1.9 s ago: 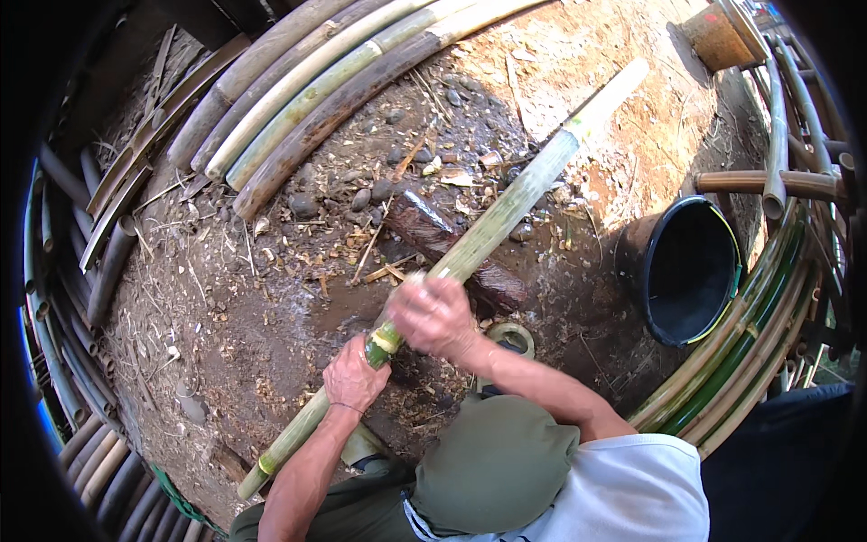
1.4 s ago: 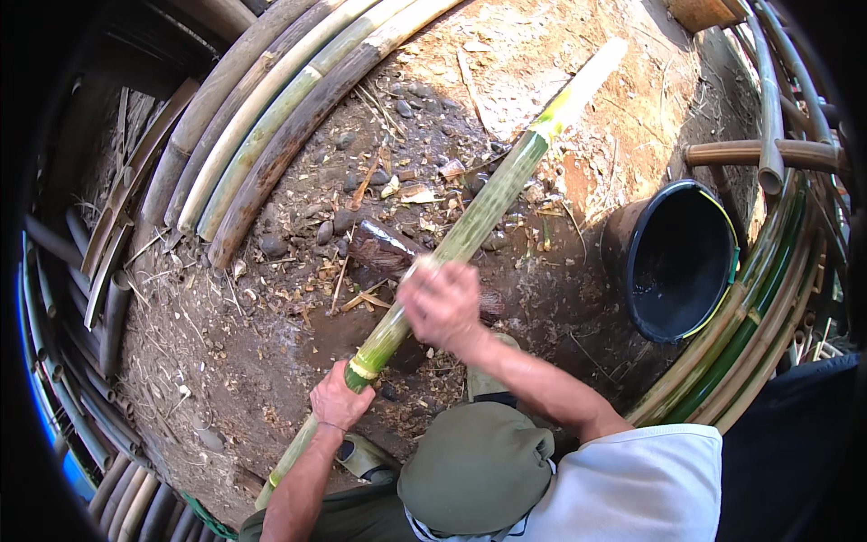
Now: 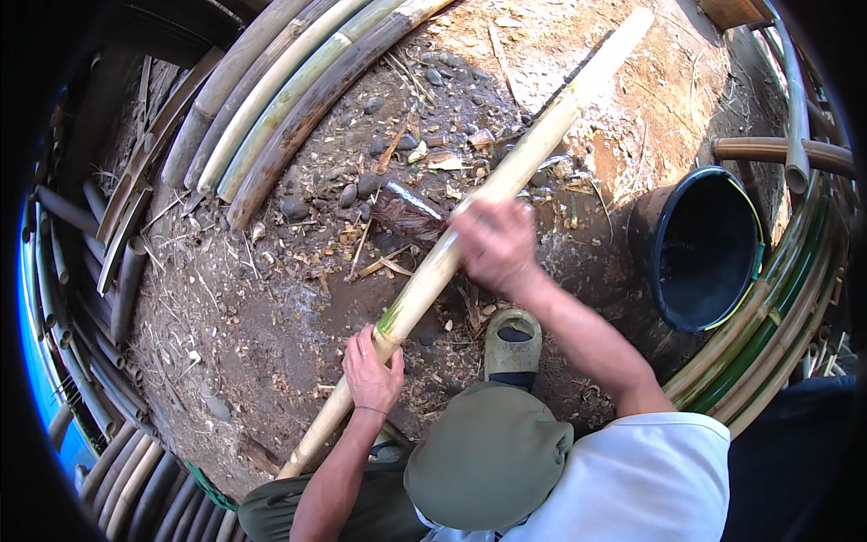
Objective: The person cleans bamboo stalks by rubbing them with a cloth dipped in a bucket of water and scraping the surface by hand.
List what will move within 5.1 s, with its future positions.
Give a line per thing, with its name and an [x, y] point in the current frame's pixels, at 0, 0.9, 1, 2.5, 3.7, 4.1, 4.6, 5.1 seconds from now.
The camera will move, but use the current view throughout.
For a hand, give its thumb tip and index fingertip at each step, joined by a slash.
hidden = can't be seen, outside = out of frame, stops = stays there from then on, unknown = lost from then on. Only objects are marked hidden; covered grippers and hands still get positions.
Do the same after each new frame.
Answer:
green and pale yellow bamboo stalk: [436, 268] [456, 244] [473, 222] [466, 239] [485, 212] [431, 278] [441, 273] [469, 247]
crumpled beige cloth: hidden [496, 168] [441, 245] [563, 110] [448, 226] [456, 213] hidden hidden
right hand: [473, 212]/[474, 202] [491, 180]/[496, 180] [447, 241]/[450, 232] [537, 120]/[537, 126] [448, 235]/[451, 236] [451, 228]/[454, 225] [510, 141]/[516, 142] [567, 107]/[569, 109]

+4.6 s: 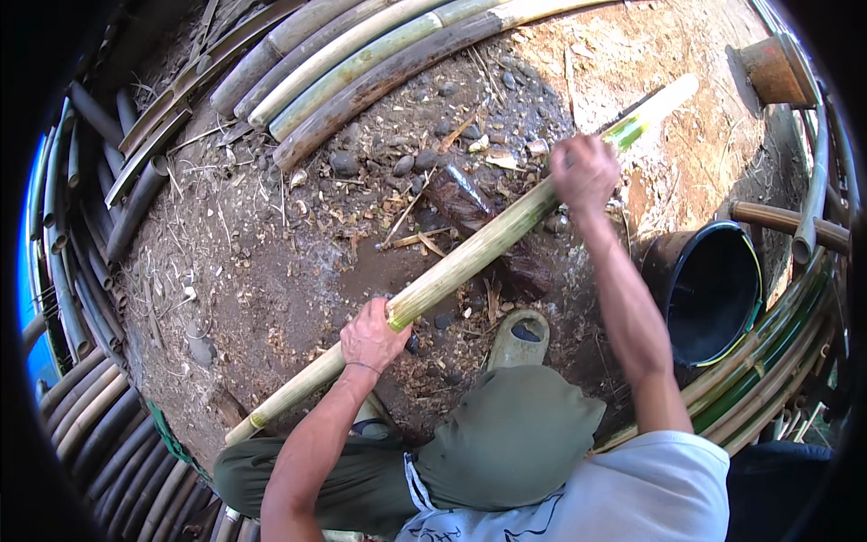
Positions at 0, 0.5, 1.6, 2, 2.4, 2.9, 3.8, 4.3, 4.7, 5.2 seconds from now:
green and pale yellow bamboo stalk: [461, 266] [490, 246] [426, 249] [443, 261] [433, 272] [444, 271] [438, 274] [470, 249] [454, 266] [430, 275]
crumpled beige cloth: hidden hidden [662, 283] [670, 280] [679, 276] [560, 171] hidden hidden [547, 163] [468, 218]
left hand: [406, 325]/[383, 300] [400, 334]/[381, 317] [303, 389]/[297, 365] [387, 348]/[373, 298] [414, 313]/[395, 288] [414, 316]/[395, 291] [416, 317]/[401, 282] [418, 313]/[405, 289] [420, 315]/[405, 289] [420, 304]/[405, 278]
right hand: [550, 155]/[555, 157] [605, 135]/[606, 137] [683, 252]/[674, 246] [685, 257]/[686, 264] [688, 269]/[688, 237] [555, 177]/[561, 176] [518, 196]/[523, 193] [436, 272]/[439, 265] [560, 162]/[564, 162] [481, 219]/[486, 216]

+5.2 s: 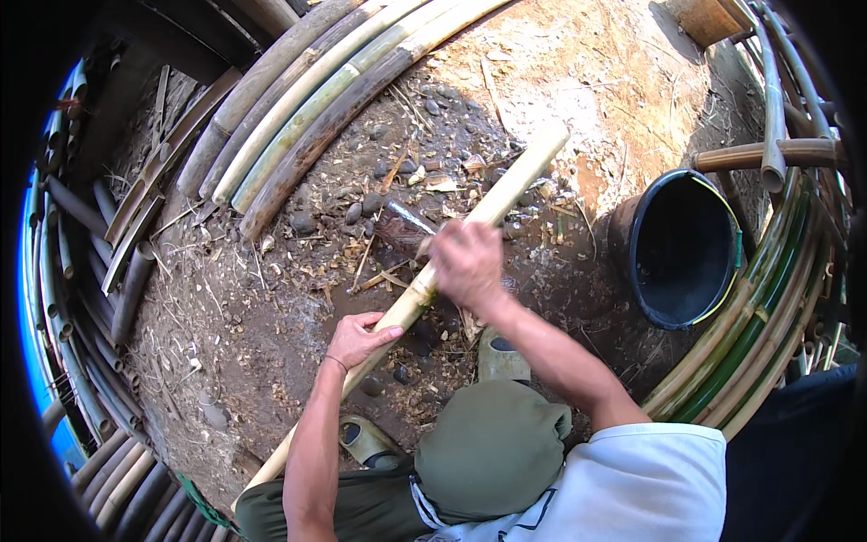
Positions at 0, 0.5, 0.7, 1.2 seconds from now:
crumpled beige cloth: [427, 247] [500, 175] [418, 278] hidden
right hand: [439, 244]/[444, 241] [503, 178]/[507, 179] [429, 268]/[435, 265] [424, 272]/[427, 270]

